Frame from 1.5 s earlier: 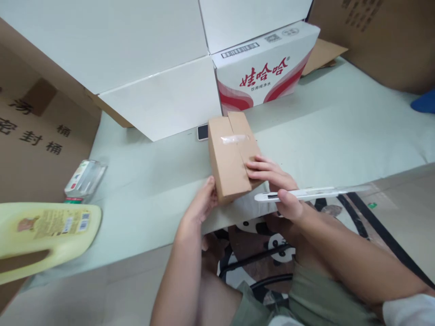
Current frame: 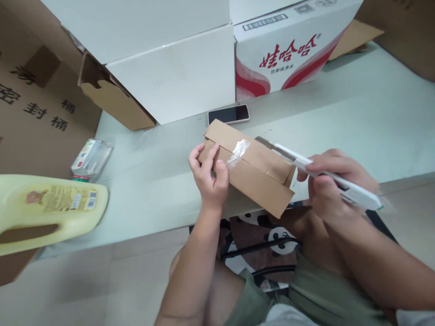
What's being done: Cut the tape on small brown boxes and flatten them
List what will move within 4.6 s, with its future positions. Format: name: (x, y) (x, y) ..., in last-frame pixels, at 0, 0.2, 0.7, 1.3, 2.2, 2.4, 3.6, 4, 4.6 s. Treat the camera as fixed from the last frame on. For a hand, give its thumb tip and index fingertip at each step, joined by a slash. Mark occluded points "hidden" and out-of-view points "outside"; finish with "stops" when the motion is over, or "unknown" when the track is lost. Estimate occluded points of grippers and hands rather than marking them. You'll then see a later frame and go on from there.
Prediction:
small brown cardboard box: (248, 168) (248, 169) (247, 167) (247, 168) (214, 146) (215, 153) (235, 155) (227, 168) (219, 164)
white utility knife: (323, 175) (285, 182) (272, 185) (359, 166) (304, 142) stops
left hand: (219, 161)/(218, 146) (219, 161)/(217, 146) (221, 161)/(220, 147) (216, 161)/(215, 150) (170, 153)/(176, 160) (180, 157)/(177, 157) (187, 162)/(186, 158) unknown
right hand: (307, 178)/(301, 167) (283, 189)/(272, 182) (265, 191)/(256, 192) (335, 170)/(326, 172) (256, 160)/(256, 144) (255, 164)/(251, 153) (289, 143)/(282, 147) (294, 144)/(280, 147) (279, 147)/(277, 147)

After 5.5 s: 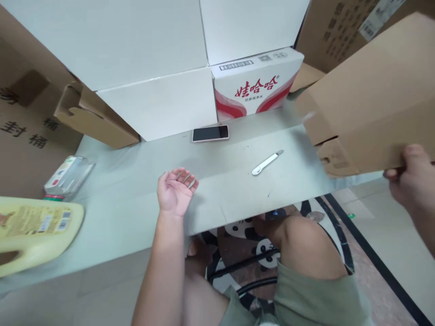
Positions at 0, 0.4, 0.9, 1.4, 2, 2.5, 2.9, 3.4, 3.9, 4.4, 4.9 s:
small brown cardboard box: (370, 104) (306, 65) stops
small brown cardboard box: (95, 118) (95, 118) (95, 118) (95, 118) (98, 120) (162, 184) (206, 175) (215, 170) (222, 176) (205, 162) (215, 157)
white utility knife: (266, 163) (266, 163) (267, 162) (176, 171) (87, 135) (76, 222) (227, 177) (252, 162) (264, 176) (266, 176) (268, 179)
left hand: (168, 168)/(180, 172) (174, 165)/(184, 177) (168, 167)/(179, 177) (120, 183)/(136, 194) (106, 189)/(117, 197) (75, 200)/(94, 180) (131, 176)/(165, 166) (173, 170)/(180, 168) (184, 174)/(188, 169) (163, 167)/(165, 164) (198, 172)/(198, 170)
right hand: (397, 143)/(398, 146) (317, 98)/(326, 102) (270, 170)/(257, 168) (204, 166)/(199, 164) (101, 138)/(99, 136) (201, 174)/(205, 183) (247, 177)/(245, 175) (248, 175)/(256, 150) (254, 172)/(247, 171) (245, 179)/(239, 161) (245, 184)/(242, 150)

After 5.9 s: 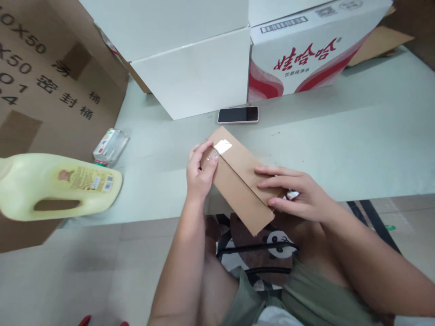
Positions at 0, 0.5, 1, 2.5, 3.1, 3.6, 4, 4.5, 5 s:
small brown cardboard box: (241, 179) (246, 179) (247, 183) (252, 172) (252, 172) (255, 180) (223, 176) (223, 155) (240, 145)
white utility knife: (292, 195) (282, 190) (271, 185) (259, 189) (256, 184) (315, 175) (303, 140) (307, 136) (307, 136)
left hand: (217, 156)/(213, 143) (215, 153)/(217, 141) (221, 157)/(209, 140) (222, 157)/(219, 151) (222, 157)/(220, 151) (219, 155)/(218, 150) (185, 148)/(184, 147) unknown

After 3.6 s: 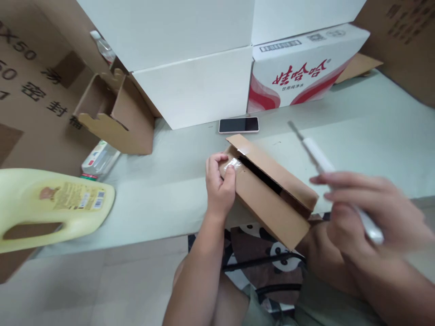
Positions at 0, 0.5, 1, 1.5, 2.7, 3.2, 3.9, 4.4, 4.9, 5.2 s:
small brown cardboard box: (268, 190) (231, 187) (230, 165) (244, 154) (248, 179) (254, 193) (260, 210) (243, 156) outside outside
white utility knife: (336, 183) (305, 148) (313, 144) stops
left hand: (229, 165)/(227, 159) (192, 158)/(189, 157) unknown
right hand: (317, 196)/(311, 196) (286, 163)/(283, 167) (303, 180)/(272, 159) (271, 178)/(277, 159) (324, 168)/(311, 168) (307, 163)/(305, 157) (296, 165)/(290, 166) (324, 150)/(300, 164) outside (428, 63)/outside

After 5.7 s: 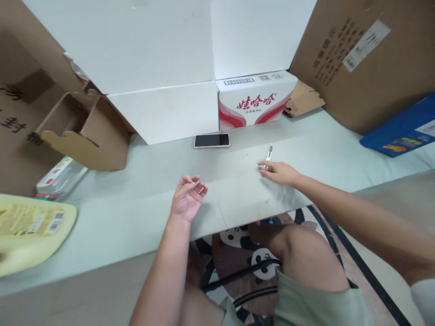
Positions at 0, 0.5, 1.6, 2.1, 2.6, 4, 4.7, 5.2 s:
small brown cardboard box: (87, 131) (87, 131) (211, 176) (220, 173) (222, 173) (224, 162) (211, 191) (229, 196)
white utility knife: (267, 160) (111, 185) (137, 235) (237, 158) (232, 150) (278, 155) (223, 156) (222, 160)
left hand: (198, 183)/(189, 183) (149, 194)/(141, 196) (130, 189)/(142, 177) (173, 184)/(188, 182) (187, 176)/(176, 161) (213, 183)/(215, 188) (183, 174)/(178, 164) (201, 177)/(198, 166)
right hand: (260, 171)/(258, 166) (207, 165)/(211, 163) (234, 172)/(229, 174) (258, 178)/(243, 170) (251, 173)/(256, 151) (259, 181)/(243, 173) (251, 172)/(250, 171) (248, 168)/(245, 168)

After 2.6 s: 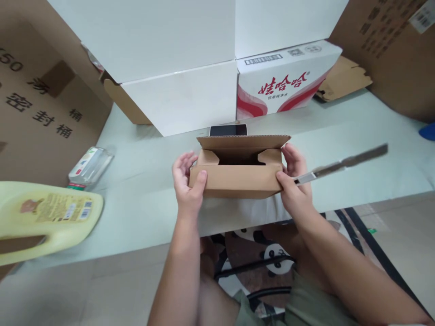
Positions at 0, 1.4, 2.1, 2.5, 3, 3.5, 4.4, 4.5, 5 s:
small brown cardboard box: (239, 167) (242, 155) (226, 185) (245, 191) (250, 190) (251, 189) stops
white utility knife: (333, 168) (350, 186) (342, 158) (274, 153) (294, 168) (251, 186) (269, 192) (263, 190) (255, 186)
left hand: (204, 172)/(192, 155) (231, 179)/(232, 184) (200, 169)/(194, 158) (219, 173)/(215, 161) (223, 171)/(218, 160) (226, 173)/(220, 163) stops
right hand: (277, 170)/(285, 144) (290, 182)/(268, 171) (278, 170)/(276, 168) (271, 164)/(267, 163) (280, 185)/(278, 174) (252, 193)/(236, 181) (267, 201)/(258, 192) (260, 200)/(250, 193) (257, 194)/(245, 188)

